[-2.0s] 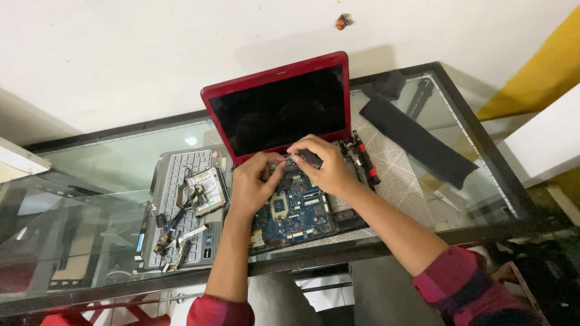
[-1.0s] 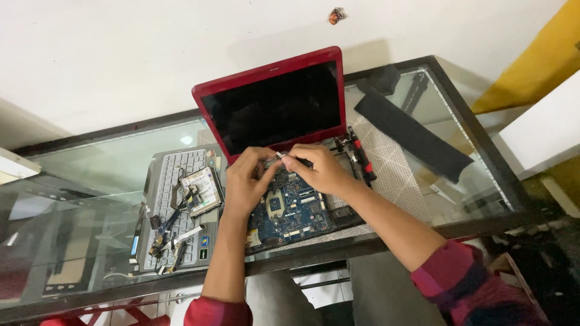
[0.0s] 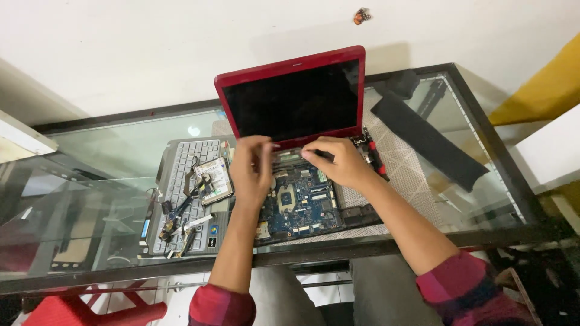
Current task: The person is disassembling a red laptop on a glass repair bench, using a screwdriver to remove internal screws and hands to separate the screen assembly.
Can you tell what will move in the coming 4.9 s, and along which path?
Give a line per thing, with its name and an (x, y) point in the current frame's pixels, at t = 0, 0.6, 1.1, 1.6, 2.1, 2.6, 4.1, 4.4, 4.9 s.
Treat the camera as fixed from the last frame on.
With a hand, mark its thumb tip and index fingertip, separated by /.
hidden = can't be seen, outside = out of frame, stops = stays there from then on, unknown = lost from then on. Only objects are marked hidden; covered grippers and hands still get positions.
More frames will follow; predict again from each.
black-handled screwdriver: (323, 155) (325, 153) (419, 140) (407, 161) (327, 145) (315, 152) (306, 164) (313, 154) (319, 151)
left hand: (267, 150)/(267, 145) (209, 143)/(189, 134) (281, 160)/(290, 162) (283, 160)/(291, 163) (290, 157)/(293, 151) (295, 156)/(296, 152) (289, 162)/(287, 158) (289, 159)/(288, 154) (293, 157)/(296, 152)
right hand: (303, 155)/(300, 153) (310, 151)/(304, 151) (402, 135)/(401, 130) (394, 164)/(390, 160) (307, 145)/(303, 144) (296, 152)/(293, 153) (297, 165)/(295, 163) (295, 153)/(295, 152) (296, 149)/(298, 153)

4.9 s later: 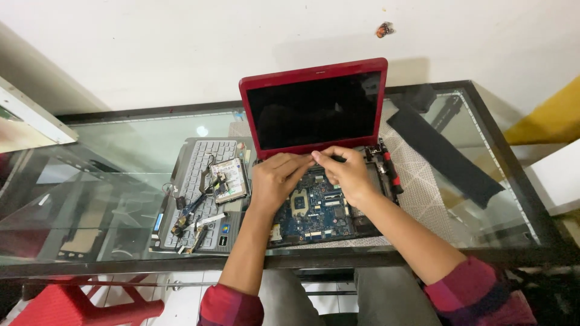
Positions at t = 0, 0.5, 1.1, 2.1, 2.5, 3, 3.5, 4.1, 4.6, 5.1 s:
black-handled screwdriver: (336, 158) (338, 159) (345, 152) (341, 152) (342, 151) (341, 151) (341, 153) (343, 152) (330, 154) (327, 150)
left hand: (311, 162)/(314, 158) (312, 164)/(314, 162) (241, 150)/(238, 150) (257, 171)/(251, 165) (250, 168)/(248, 164) (244, 163)/(252, 158) (254, 208)/(242, 181) (240, 206)/(237, 180) (303, 153)/(295, 145) (321, 152)/(326, 141)
right hand: (314, 155)/(315, 159) (316, 153)/(316, 163) (324, 148)/(321, 154) (322, 150)/(317, 157) (321, 149)/(317, 157) (321, 150)/(317, 157) (321, 150)/(316, 157) (322, 149)/(317, 155) (325, 145)/(313, 147) (324, 152)/(322, 130)

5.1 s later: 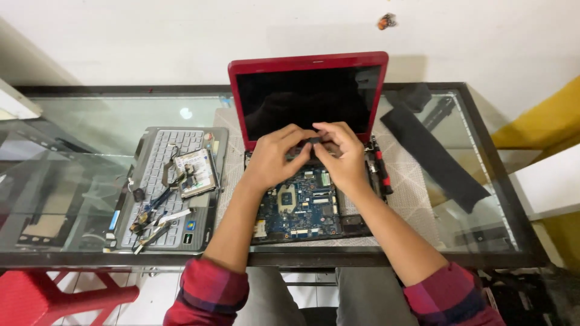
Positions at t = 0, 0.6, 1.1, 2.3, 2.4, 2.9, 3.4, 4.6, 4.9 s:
black-handled screwdriver: (319, 143) (320, 158) (308, 170) (297, 176) (297, 177) (295, 181) (301, 174) (298, 193) (300, 171)
small black screwdriver cap: (305, 143) (279, 125) hidden hidden hidden hidden (286, 146) stops
left hand: (313, 145)/(320, 133) (285, 132)/(290, 122) (268, 112)/(268, 99) (262, 108)/(250, 91) (262, 108)/(251, 90) (266, 111)/(267, 98) (302, 142)/(301, 141) (304, 152)/(306, 148) (302, 151)/(305, 145)
right hand: (316, 145)/(315, 121) (306, 159)/(297, 150) (293, 170)/(288, 161) (289, 180)/(287, 170) (289, 179)/(288, 171) (286, 183)/(283, 175) (292, 173)/(290, 169) (288, 197)/(285, 193) (293, 176)/(290, 169)

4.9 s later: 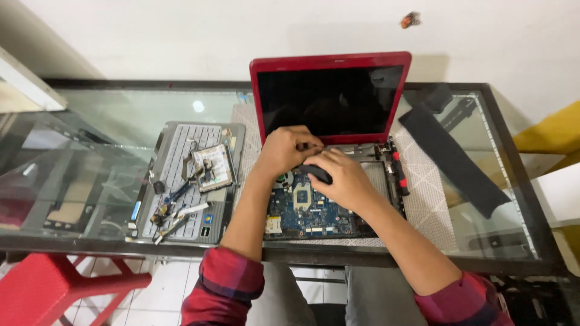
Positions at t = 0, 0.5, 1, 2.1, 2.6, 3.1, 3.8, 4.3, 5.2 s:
black-handled screwdriver: (317, 173) (318, 180) (311, 182) (273, 205) (272, 211) (277, 209) (278, 220) (281, 221) (284, 222)
small black screwdriver cap: (304, 147) (303, 149) (277, 164) (275, 160) stops
left hand: (320, 152)/(323, 147) (313, 155)/(320, 150) (293, 162)/(299, 155) (291, 161)/(294, 156) stops
right hand: (311, 177)/(307, 170) (310, 182)/(302, 173) (304, 185)/(296, 168) (268, 209)/(268, 212) (266, 209)/(266, 206) (268, 212)/(271, 210) (270, 226)/(272, 226) (276, 229)/(277, 227) (278, 231)/(279, 227)

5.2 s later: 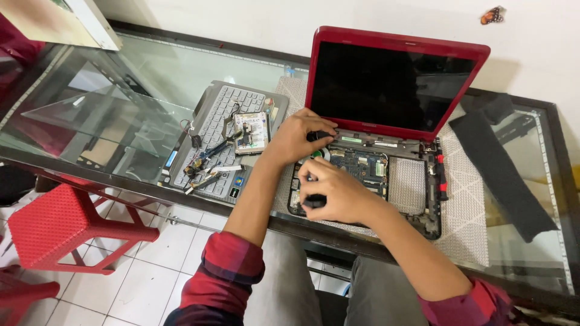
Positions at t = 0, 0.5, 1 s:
black-handled screwdriver: (314, 198) (351, 178) (357, 181)
right hand: (305, 206)/(307, 202) (339, 179)/(335, 174) (346, 184)/(346, 181)

